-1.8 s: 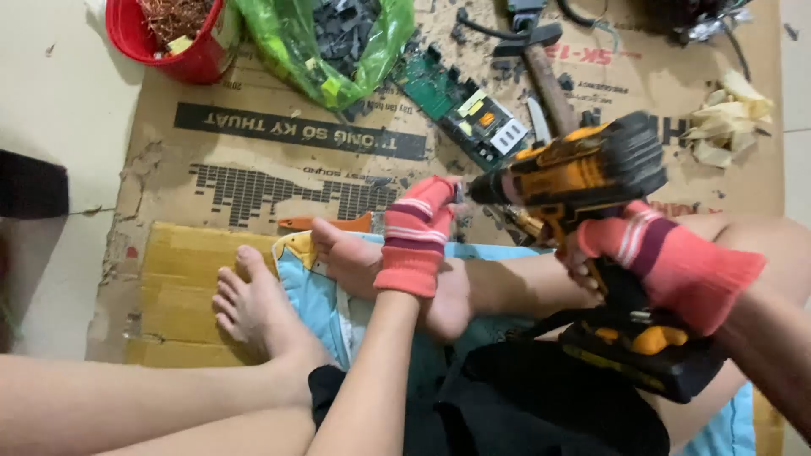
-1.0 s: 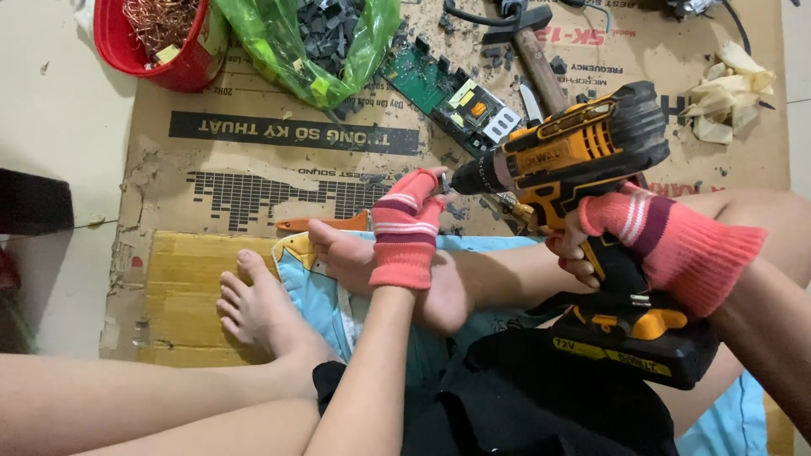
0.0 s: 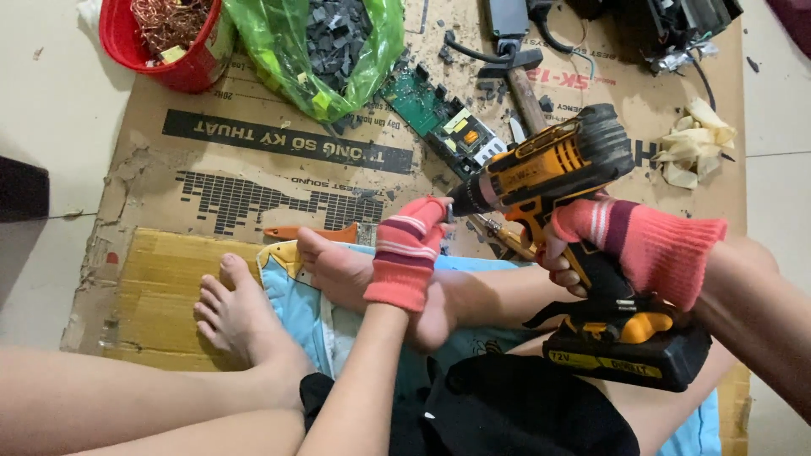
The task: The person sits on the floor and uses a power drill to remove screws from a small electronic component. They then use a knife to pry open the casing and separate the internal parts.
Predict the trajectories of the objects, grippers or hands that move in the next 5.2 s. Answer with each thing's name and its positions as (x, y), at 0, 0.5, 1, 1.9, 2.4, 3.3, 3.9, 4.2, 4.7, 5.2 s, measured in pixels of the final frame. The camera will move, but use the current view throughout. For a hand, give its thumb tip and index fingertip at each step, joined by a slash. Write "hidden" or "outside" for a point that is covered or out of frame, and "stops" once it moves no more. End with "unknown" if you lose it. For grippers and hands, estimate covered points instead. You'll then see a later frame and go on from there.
yellow and black cordless drill: (564, 200) (558, 220) (563, 233) (566, 230) (610, 118) (614, 143) stops
small flat metal electronic component: (449, 210) (438, 207) (448, 213) (446, 207) (489, 162) (740, 184) (712, 235) (649, 272) (657, 266) (636, 215)
left hand: (443, 215)/(437, 186) (443, 213)/(438, 190) (445, 204)/(440, 183) (442, 197)/(440, 182) (463, 152)/(461, 137) (717, 146)/(737, 125) (710, 309)/(726, 204) (632, 307)/(640, 245) (629, 284)/(637, 249) (608, 254)/(628, 219)
right hand: (579, 285)/(569, 292) (566, 316)/(557, 301) (555, 298)/(551, 298) (538, 289)/(526, 281) (602, 154)/(607, 126) (803, 208)/(756, 203) (766, 217)/(732, 244) (704, 269)/(660, 283) (697, 250)/(645, 292) (650, 204)/(626, 214)

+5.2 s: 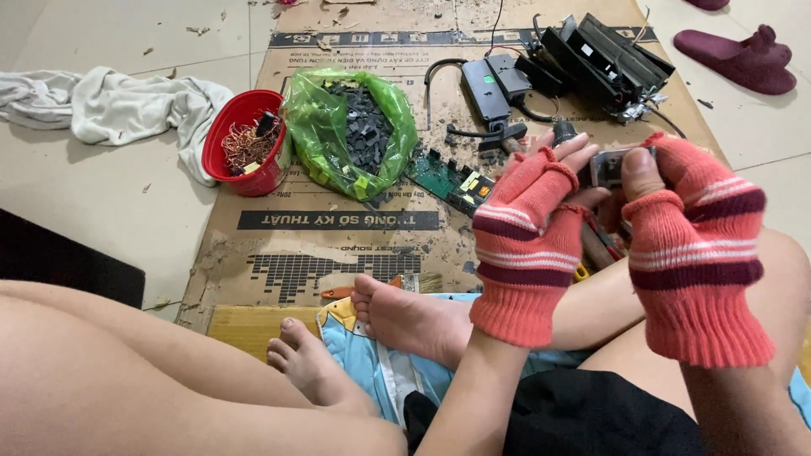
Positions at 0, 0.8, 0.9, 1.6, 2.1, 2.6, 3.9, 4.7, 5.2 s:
small flat metal electronic component: (611, 167) (563, 223) (557, 228) (519, 237) (465, 234) (464, 251) (452, 247) (477, 215) (490, 195)
knife with yellow handle: (635, 189) (635, 189) (635, 189) (635, 189) (635, 189) (635, 189) (635, 189) (635, 189) (512, 215)
screwdriver with amber handle: (529, 258) (529, 258) (529, 258) (529, 258) (529, 258) (518, 259) (521, 240) stops
left hand: (594, 184)/(594, 150) (569, 229)/(556, 219) (567, 238)/(553, 227) (511, 225)/(503, 238) (439, 227)/(452, 248) (445, 235)/(433, 243) (417, 244)/(421, 249) (438, 228)/(445, 229) (458, 208)/(460, 206)
right hand: (625, 169)/(613, 185) (571, 215)/(562, 217) (563, 224)/(556, 229) (546, 231)/(539, 233) (558, 230)/(556, 225) (528, 252)/(526, 241) (525, 267)/(528, 256) (521, 209)/(536, 207) (530, 189)/(535, 193)

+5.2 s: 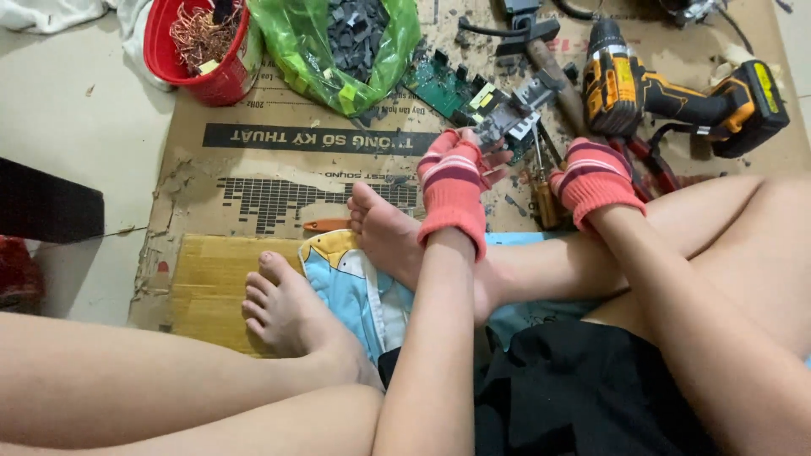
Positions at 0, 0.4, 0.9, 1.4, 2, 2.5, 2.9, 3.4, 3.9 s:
small flat metal electronic component: (511, 117) (523, 131) (544, 145) (520, 129) (520, 136) (521, 138) (520, 137) (525, 129) (531, 122)
knife with yellow handle: (559, 160) (609, 111) (614, 110) (556, 137) (542, 152) (536, 135) (536, 129) (545, 120) (555, 114)
left hand: (470, 131)/(471, 129) (483, 138)/(489, 137) (546, 165)/(529, 137) (521, 142)/(510, 128) (516, 153)/(510, 146) (521, 155)/(507, 145) (513, 151)/(503, 142) (528, 142)/(514, 129) (538, 139)/(521, 126)
right hand: (563, 112)/(568, 117) (585, 77)/(594, 113) (571, 114)/(589, 127) (566, 137)/(557, 86) (548, 158)/(536, 107) (545, 144)/(535, 125) (542, 136)/(538, 116) (551, 127)/(538, 128) (555, 125)/(553, 74)

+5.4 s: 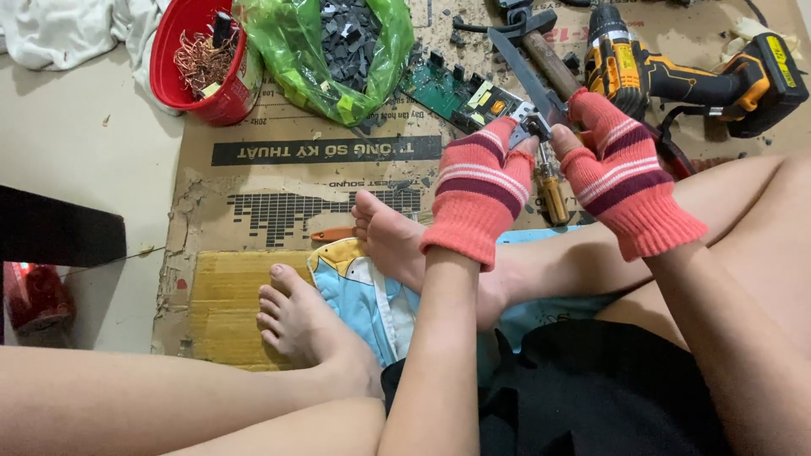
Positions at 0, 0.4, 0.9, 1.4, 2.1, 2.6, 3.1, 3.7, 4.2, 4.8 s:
small flat metal electronic component: (526, 127) (546, 120) (532, 127) (556, 123) (576, 117) (575, 118) (576, 144) (570, 144) (576, 158) (543, 171)
knife with yellow handle: (555, 117) (629, 67) (564, 116) (594, 102) (619, 91) (652, 129) (638, 146) (601, 129) (642, 125) (570, 185)
left hand: (534, 137)/(512, 124) (539, 143)/(543, 144) (542, 137)/(523, 127) (546, 144)/(541, 134) (567, 138)/(555, 138) (562, 135)/(555, 169) (556, 156)/(557, 185) (551, 163)/(550, 191) (564, 170)/(541, 199) (522, 173)/(513, 187)
right hand: (556, 128)/(559, 115) (623, 65)/(601, 74) (569, 130)/(552, 71) (600, 115)/(566, 106) (620, 105)/(607, 66) (688, 102)/(611, 62) (661, 147)/(589, 104) (608, 134)/(576, 135) (650, 128)/(600, 127) (583, 198)/(535, 146)

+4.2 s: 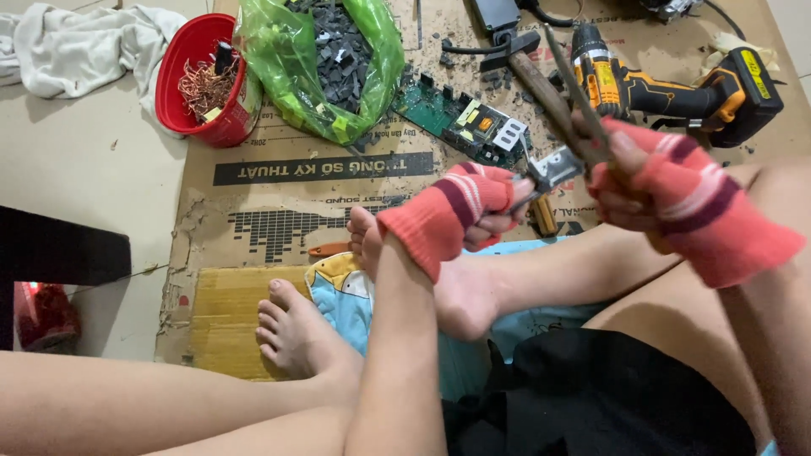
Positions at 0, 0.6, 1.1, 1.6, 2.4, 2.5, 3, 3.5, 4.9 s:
small flat metal electronic component: (547, 174) (519, 186) (519, 192) (517, 187) (529, 167) (532, 167) (534, 198) (524, 204) (525, 213)
knife with yellow handle: (603, 142) (543, 198) (553, 204) (547, 193) (604, 160) (598, 174) (582, 182) (572, 187) (575, 209)
left hand: (538, 185)/(518, 213) (500, 188)/(493, 202) (501, 198)/(496, 209) (516, 205)/(508, 211) (518, 183)/(510, 183) (518, 184)/(502, 170) (525, 212)/(507, 227) (517, 216)/(496, 235) (506, 223)/(503, 226)
right hand: (609, 145)/(568, 145) (555, 210)/(511, 163) (561, 218)/(524, 175) (553, 204)/(522, 170) (607, 142)/(576, 172) (599, 145)/(566, 164) (579, 183)/(599, 221) (568, 188)/(575, 216) (566, 213)/(548, 229)

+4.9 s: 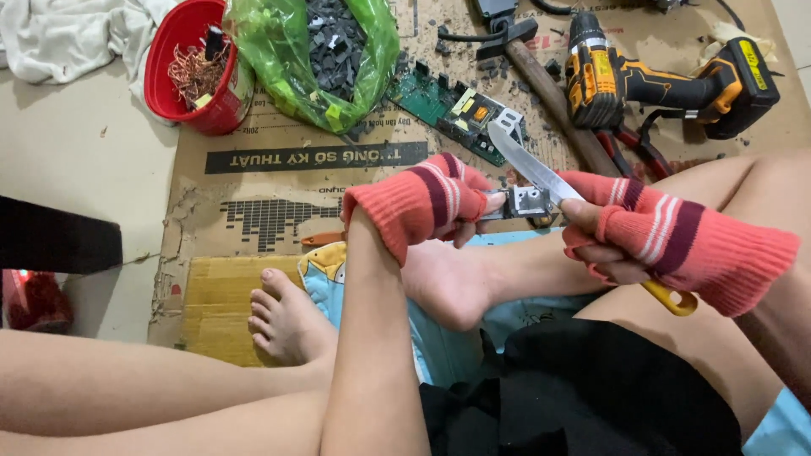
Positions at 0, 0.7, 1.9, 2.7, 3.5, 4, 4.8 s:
small flat metal electronic component: (520, 203) (528, 209) (515, 151) (525, 129) (524, 141) (524, 142) (529, 144)
knife with yellow handle: (570, 199) (571, 208) (574, 183) (542, 153) (556, 156) (555, 154) (546, 153)
left hand: (500, 213)/(497, 216) (509, 211)/(505, 223) (508, 157)/(505, 187) (512, 136)/(521, 164) (509, 147)/(511, 177) (511, 149)/(507, 188) (516, 153)/(521, 184)
right hand: (561, 204)/(543, 219) (562, 219)/(531, 197) (574, 139)/(536, 176) (549, 151)/(552, 77) (564, 163)/(548, 92) (557, 160)/(531, 97) (551, 165)/(535, 107)

